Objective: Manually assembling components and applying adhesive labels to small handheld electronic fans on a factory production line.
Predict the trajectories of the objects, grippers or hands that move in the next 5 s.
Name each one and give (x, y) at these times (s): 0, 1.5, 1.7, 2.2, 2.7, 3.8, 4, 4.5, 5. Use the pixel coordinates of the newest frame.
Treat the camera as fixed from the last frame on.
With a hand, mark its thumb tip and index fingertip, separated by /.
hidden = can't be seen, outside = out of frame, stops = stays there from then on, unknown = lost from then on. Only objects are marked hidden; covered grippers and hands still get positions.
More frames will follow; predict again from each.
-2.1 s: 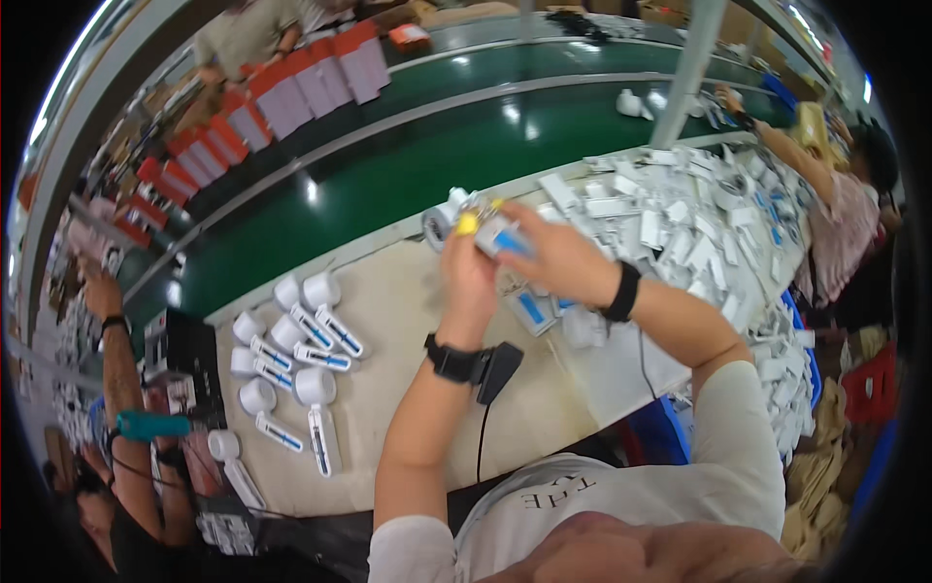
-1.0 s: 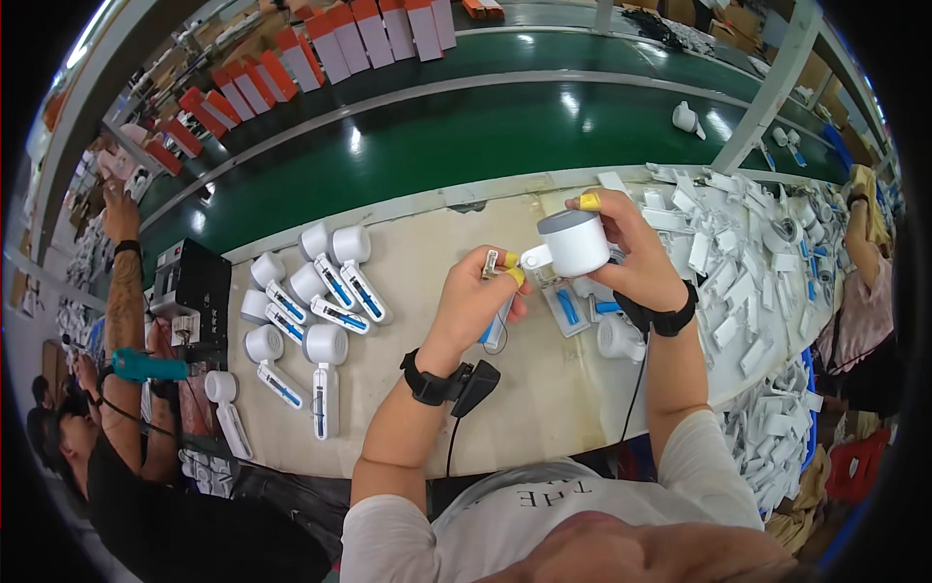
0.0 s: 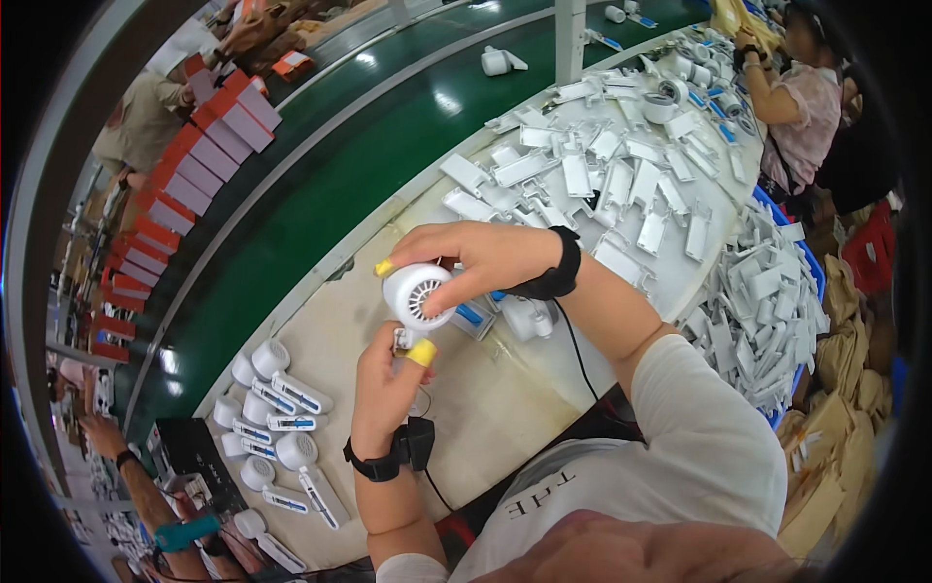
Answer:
white handheld fan with blue battery: (411, 318) (326, 325) (333, 324) (286, 393) (286, 415) (311, 334) (312, 335) (323, 329) (343, 325)
white plastic handle cover: hidden (369, 308) (374, 311) (339, 373) (371, 400) (357, 330) (360, 331) (372, 338) (387, 338)
left hand: (426, 346)/(423, 337) (338, 319)/(336, 285) (347, 317)/(344, 284) (281, 403)/(264, 359) (295, 440)/(297, 372) (304, 327)/(314, 293) (307, 324)/(315, 292) (313, 317)/(327, 287) (335, 311)/(347, 285)
right hand: (434, 313)/(390, 273) (392, 323)/(357, 284) (395, 324)/(358, 288) (388, 370)/(391, 335) (427, 427)/(434, 370) (384, 357)/(391, 315) (394, 338)/(392, 301) (404, 320)/(401, 314) (396, 325)/(399, 312)

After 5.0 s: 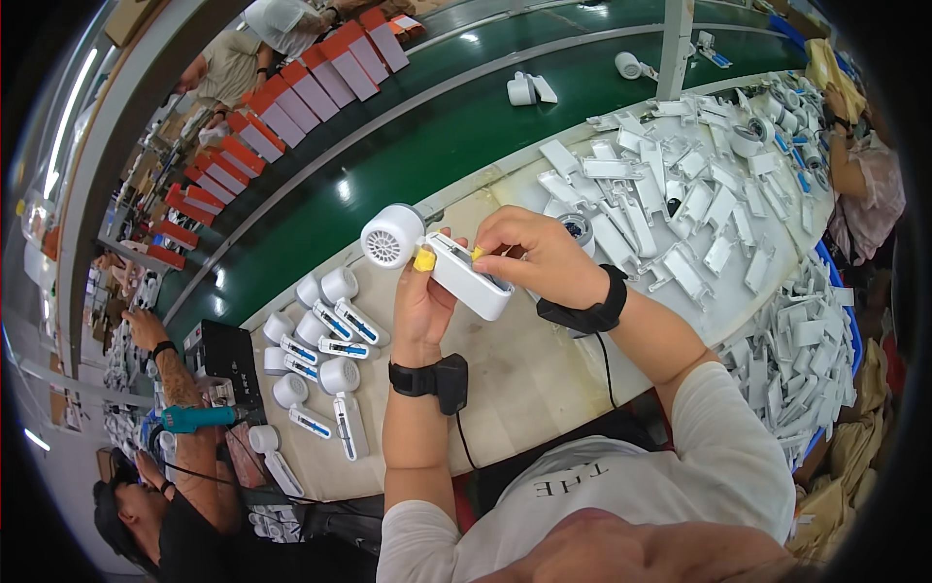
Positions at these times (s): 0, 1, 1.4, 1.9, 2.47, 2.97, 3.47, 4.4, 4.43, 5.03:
white handheld fan with blue battery: (435, 258) (405, 270) (381, 398) (362, 392) stops
white handheld fan with blue battery: (530, 89) (530, 89) (530, 89) (421, 88) (229, 386) (293, 320) (339, 284) (399, 277) (407, 274) (416, 248)
white plastic handle cover: (469, 284) (447, 289) hidden hidden hidden hidden hidden hidden hidden hidden
left hand: (424, 249)/(439, 230) (400, 269)/(402, 244) (384, 411)/(373, 402) (370, 402)/(337, 392) (389, 255)/(461, 237) (404, 264)/(439, 243) (412, 263)/(437, 243) (490, 285)/(474, 272) (490, 285)/(475, 272) (413, 265)/(431, 242)
right hand: (485, 270)/(489, 260) (476, 315)/(502, 299) (536, 121)/(524, 113) (488, 103)/(476, 82) (485, 231)/(448, 146) (525, 244)/(495, 178) (528, 230)/(501, 202) (519, 252)/(475, 200) (516, 252)/(471, 204) (622, 202)/(646, 203)

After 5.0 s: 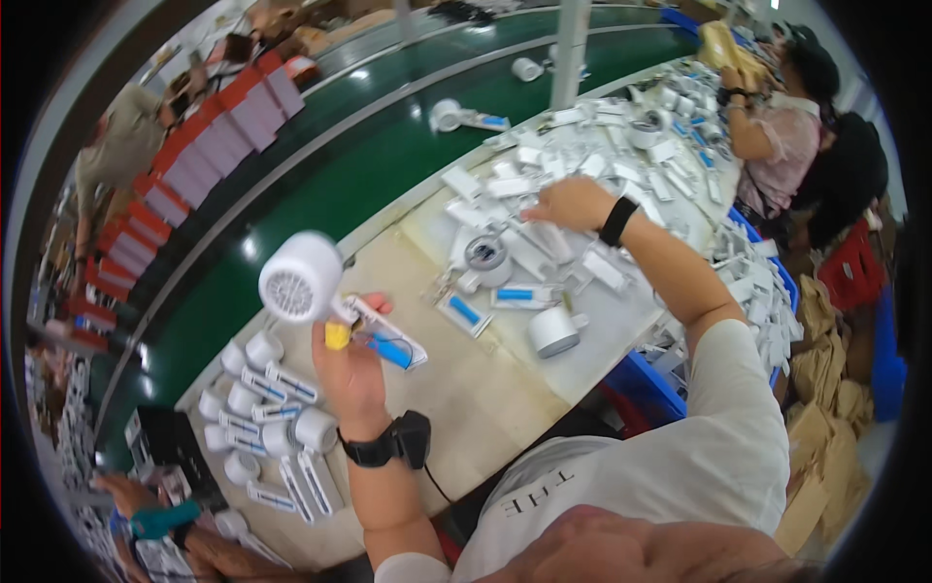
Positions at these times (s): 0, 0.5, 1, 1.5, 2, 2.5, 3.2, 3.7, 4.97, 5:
white handheld fan with blue battery: (339, 306) (293, 324) (283, 330) (318, 320) (334, 314) (345, 312) (357, 327) (350, 325) (313, 358) (316, 358)
white plastic handle cover: hidden hidden (503, 202) (412, 265) (392, 301) (411, 281) (390, 316) (388, 315) (358, 357) (360, 357)
left hand: (334, 324)/(346, 296) (294, 325)/(290, 305) (282, 330)/(279, 307) (322, 320)/(309, 301) (327, 324)/(331, 300) (351, 318)/(351, 290) (360, 326)/(363, 287) (363, 319)/(353, 291) (320, 350)/(305, 331) (315, 356)/(300, 328)
right hand: (523, 217)/(546, 213) (524, 245)/(510, 222) (509, 228)/(498, 185) (420, 291)/(400, 229) (411, 323)/(386, 279) (425, 300)/(403, 254) (406, 330)/(377, 297) (403, 329)/(383, 297) (407, 376)/(418, 349) (408, 380)/(418, 354)

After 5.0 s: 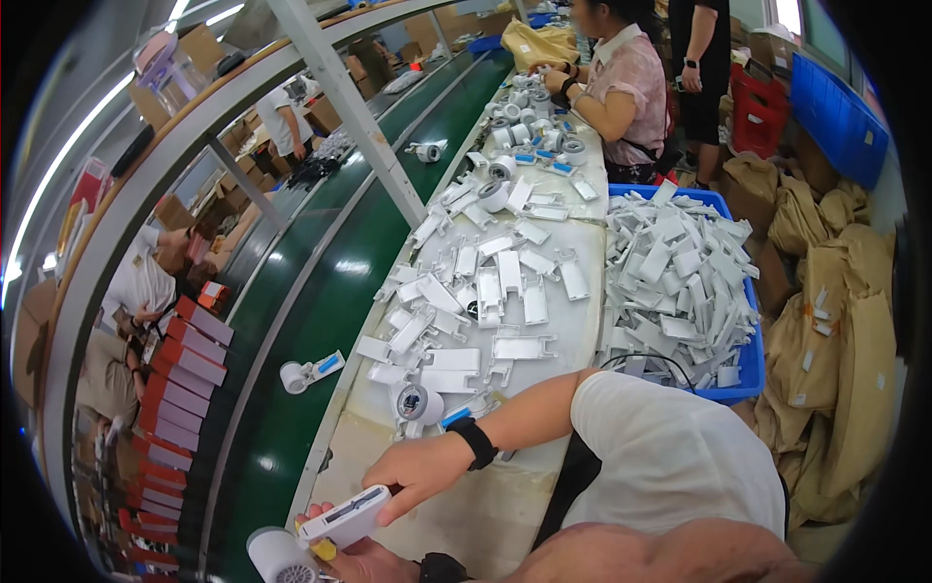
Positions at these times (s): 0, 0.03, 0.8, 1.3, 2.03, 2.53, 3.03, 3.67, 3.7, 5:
white handheld fan with blue battery: (317, 536) (320, 536) (419, 566) outside outside outside hidden hidden hidden hidden
left hand: (322, 528)/(308, 518) (321, 534)/(304, 517) (441, 575)/(423, 572) outside outside outside outside (312, 575)/(299, 579) (313, 578)/outside (349, 550)/(324, 541)
right hand: (388, 524)/(394, 499) (390, 526)/(396, 502) (405, 429)/(379, 424) (420, 441)/(394, 437) (422, 465)/(399, 461) (433, 473)/(416, 463) (437, 478)/(422, 470) (455, 471)/(438, 459) (455, 471)/(438, 459) (454, 408)/(440, 407)

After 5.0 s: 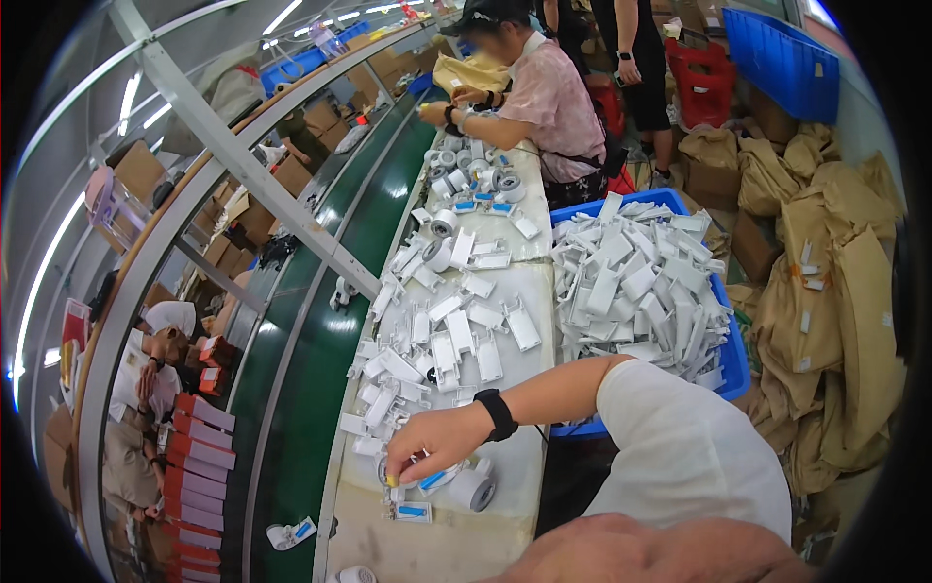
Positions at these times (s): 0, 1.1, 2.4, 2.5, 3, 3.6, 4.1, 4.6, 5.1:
white handheld fan with blue battery: (457, 484) (411, 491) (377, 557) (381, 549) (386, 549) (374, 567) (424, 543) stops
round fan head with exposed motor: (390, 471) (390, 471) (323, 474) (328, 462) (334, 465) (394, 473) stops
white handheld fan with blue battery: (290, 535) (290, 535) (290, 535) (290, 535) (290, 535) (290, 535) (290, 535) (290, 535) outside
left hand: outside (157, 560)/(144, 554) (347, 549)/(348, 536) (344, 545)/(350, 526) (348, 549)/(350, 527) (336, 561)/(322, 540) (338, 541)/(321, 527) (286, 565)/(278, 566) outside
right hand: (409, 483)/(399, 482) (434, 502)/(390, 486) (320, 479)/(307, 445) (329, 468)/(317, 436) (331, 468)/(315, 442) (369, 534)/(350, 528) (399, 517)/(393, 513) (387, 516)/(372, 509) (387, 529)/(378, 520)

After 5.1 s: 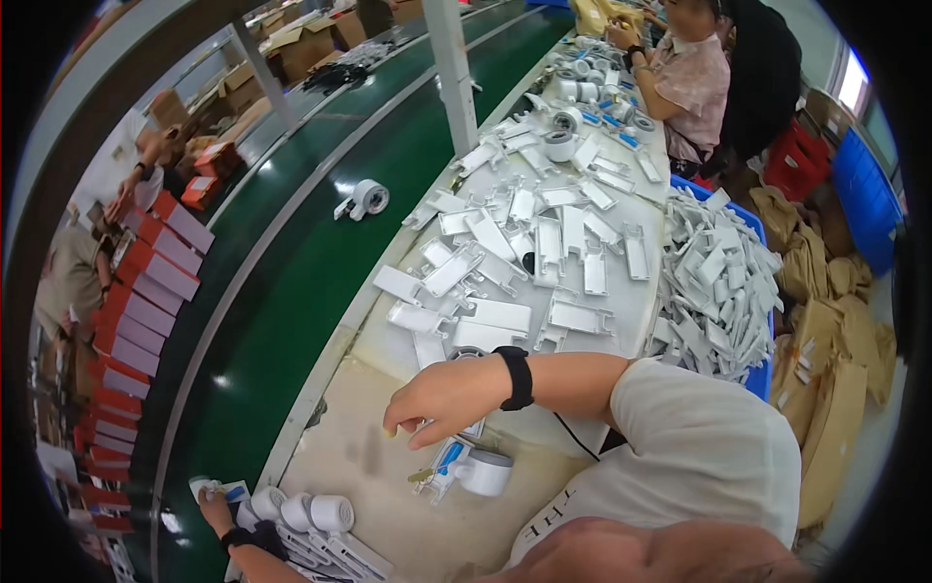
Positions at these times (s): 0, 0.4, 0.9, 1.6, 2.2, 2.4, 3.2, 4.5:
white handheld fan with blue battery: (217, 491) (203, 473) (851, 458) (397, 486) (397, 496) (408, 528) (363, 475) (411, 423)
white handheld fan with blue battery: (363, 201) (363, 201) (363, 201) (320, 242) (332, 245) (384, 246) (489, 309) (489, 309)
left hand: (216, 491)/(201, 484) (176, 482)/(166, 473) (254, 468)/(234, 426) (371, 477)/(351, 437) (353, 456)/(349, 424) (338, 469)/(328, 426) (324, 463)/(315, 423) (418, 437)/(398, 424)
right hand: (418, 445)/(400, 429) (406, 449)/(386, 434) (406, 410)/(369, 377) (336, 247)/(314, 225) (357, 249)/(335, 218) (412, 252)/(388, 214) (408, 428)/(346, 380) (435, 420)/(373, 386)

